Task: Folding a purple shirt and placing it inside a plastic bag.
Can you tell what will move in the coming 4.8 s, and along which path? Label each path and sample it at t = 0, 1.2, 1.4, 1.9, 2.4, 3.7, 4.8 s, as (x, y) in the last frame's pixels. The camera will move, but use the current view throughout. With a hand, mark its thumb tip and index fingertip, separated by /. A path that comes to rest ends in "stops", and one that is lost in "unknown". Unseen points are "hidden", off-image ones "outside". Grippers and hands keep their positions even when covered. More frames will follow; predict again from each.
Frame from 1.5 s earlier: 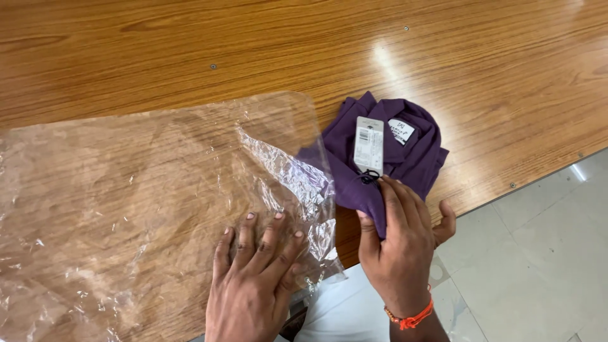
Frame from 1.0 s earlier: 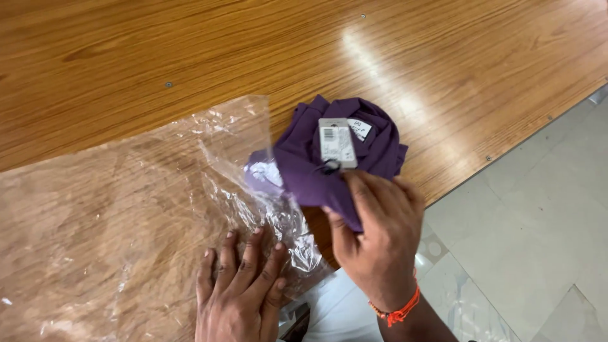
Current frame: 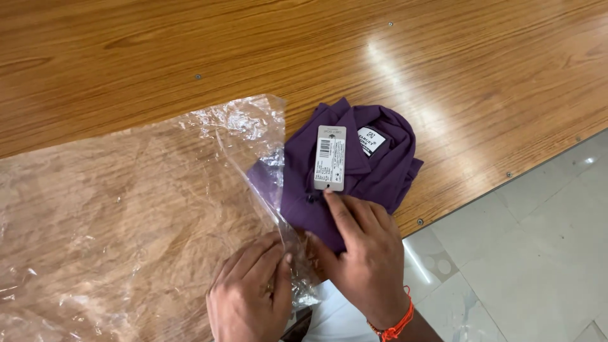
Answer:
folded purple shirt: (337, 171) (309, 185) (302, 196) (302, 201) (291, 240) (295, 238) (288, 235)
clear plastic bag: (143, 228) (158, 229) (150, 235) (137, 248) (119, 224) (121, 217) (118, 212)
left hand: (287, 256)/(283, 243) (313, 268)/(303, 245) (325, 270)/(293, 220) (321, 295)/(294, 234) (282, 248)/(267, 181) (292, 236)/(274, 181) (256, 286)/(260, 185)
right hand: (314, 234)/(329, 191) (337, 278)/(317, 243) outside (377, 182)/(380, 150) (384, 196)/(366, 178) (362, 195)/(359, 191) (367, 193)/(364, 187)

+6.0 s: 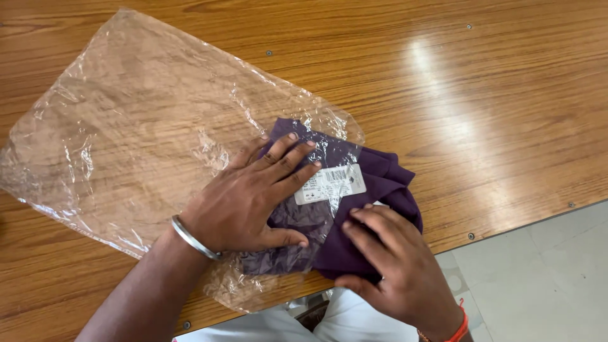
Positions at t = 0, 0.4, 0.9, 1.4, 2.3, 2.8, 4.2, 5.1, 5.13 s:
folded purple shirt: (325, 204) (323, 201) (319, 198) (317, 198) (312, 191) (297, 193) (289, 234) (294, 228) (294, 228)
clear plastic bag: (176, 157) (174, 154) (170, 153) (170, 152) (171, 152) (177, 142) (258, 148) (246, 145) (246, 146)
left hand: (309, 246)/(312, 159) (312, 248)/(314, 163) (314, 246)/(316, 166) (303, 204)/(321, 172) (313, 210)/(319, 168) (314, 219)/(329, 186) (191, 276)/(179, 240) (221, 262)/(182, 241) (219, 263)/(182, 240)
right hand: (334, 275)/(355, 210) (331, 268)/(330, 231) (325, 263)/(325, 228) (326, 263)/(321, 228) (302, 286)/(294, 257) (287, 282)/(286, 268) (367, 234)/(371, 216) (312, 304)/(302, 268) (312, 303)/(302, 268)

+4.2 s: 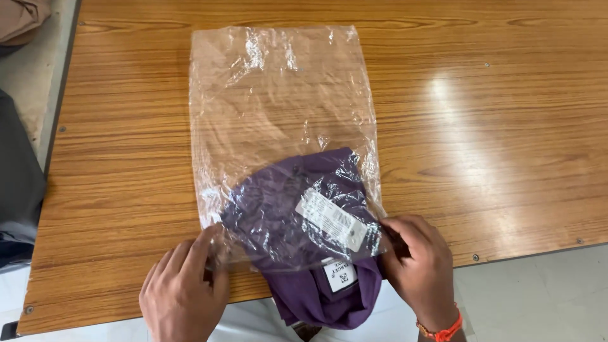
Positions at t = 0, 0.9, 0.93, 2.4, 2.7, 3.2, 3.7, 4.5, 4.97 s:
folded purple shirt: (306, 230) (311, 225) (311, 226) (292, 175) (280, 164) (290, 185) (289, 191) (308, 201) (306, 201)
clear plastic bag: (285, 147) (274, 145) (274, 146) (230, 133) (209, 129) (221, 141) (230, 142) (259, 139) (254, 140)
left hand: (214, 260)/(207, 225) (242, 250)/(209, 227) (241, 251)/(209, 226) (222, 264)/(206, 214) (220, 262)/(215, 216) (222, 267)/(212, 224) (217, 269)/(214, 225) (219, 266)/(214, 232) (223, 267)/(216, 232)
right hand: (380, 235)/(385, 218) (323, 297)/(317, 261) (323, 297)/(317, 261) (291, 231)/(304, 175) (284, 223)/(292, 166) (380, 216)/(392, 179) (368, 200)/(373, 154) (409, 181)/(412, 172) (382, 187)/(386, 160)

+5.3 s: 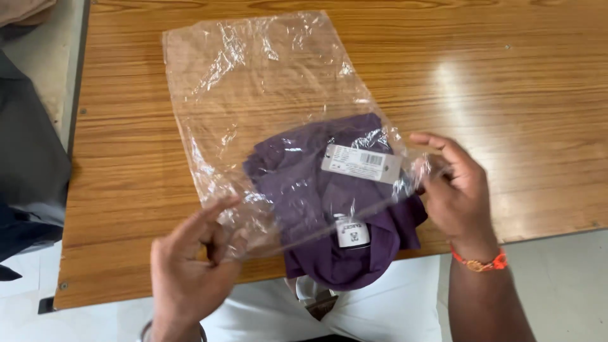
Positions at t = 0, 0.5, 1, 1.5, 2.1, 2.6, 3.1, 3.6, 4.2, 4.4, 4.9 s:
folded purple shirt: (333, 195) (370, 143) (326, 173) (314, 163) (318, 169) (309, 170) (324, 150) (270, 126) (278, 122) (287, 141) (326, 174)
clear plastic bag: (285, 133) (324, 100) (345, 176) (314, 168) (326, 169) (327, 172) (327, 168) (277, 142) (294, 108) (303, 124) (343, 157)
left hand: (237, 236)/(232, 195) (135, 103)/(128, 52) (309, 339)/(285, 324) (277, 214)/(239, 156) (275, 211)/(227, 163) (288, 238)/(229, 166) (281, 226)/(228, 170) (255, 203)/(186, 164) (343, 259)/(301, 198) (361, 292)/(327, 231) (272, 305)/(258, 281)
right hand: (417, 161)/(415, 138) (499, 76)/(509, 23) (490, 134)/(498, 128) (439, 247)/(425, 221) (351, 218)/(372, 158) (370, 210)/(364, 152) (453, 221)/(458, 185) (492, 289)/(485, 281) (465, 282)/(460, 275) (461, 280)/(455, 270) (485, 268)/(492, 252)

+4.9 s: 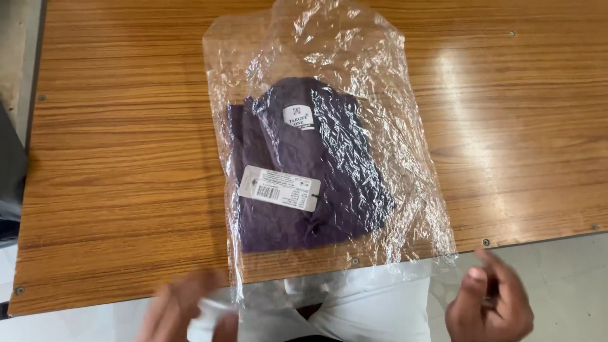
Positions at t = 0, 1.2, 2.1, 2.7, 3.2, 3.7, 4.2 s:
folded purple shirt: (306, 169) (305, 215) (353, 240) (333, 222) (298, 165) (304, 179) (304, 179)
clear plastic bag: (325, 152) (327, 194) (369, 109) (343, 128) (316, 123) (322, 140) (322, 140)
left hand: (242, 303)/(230, 278) (231, 214)/(224, 203) (171, 228)/(171, 238) (234, 168)/(234, 163) (296, 209)/(268, 161) (289, 327)/(291, 335) (290, 274)/(327, 274)
right hand: (467, 271)/(476, 255) (415, 246)/(419, 237) (523, 268)/(519, 259) (491, 202)/(494, 193) (344, 224)/(368, 181) (437, 289)/(433, 287) (421, 259)/(426, 257)

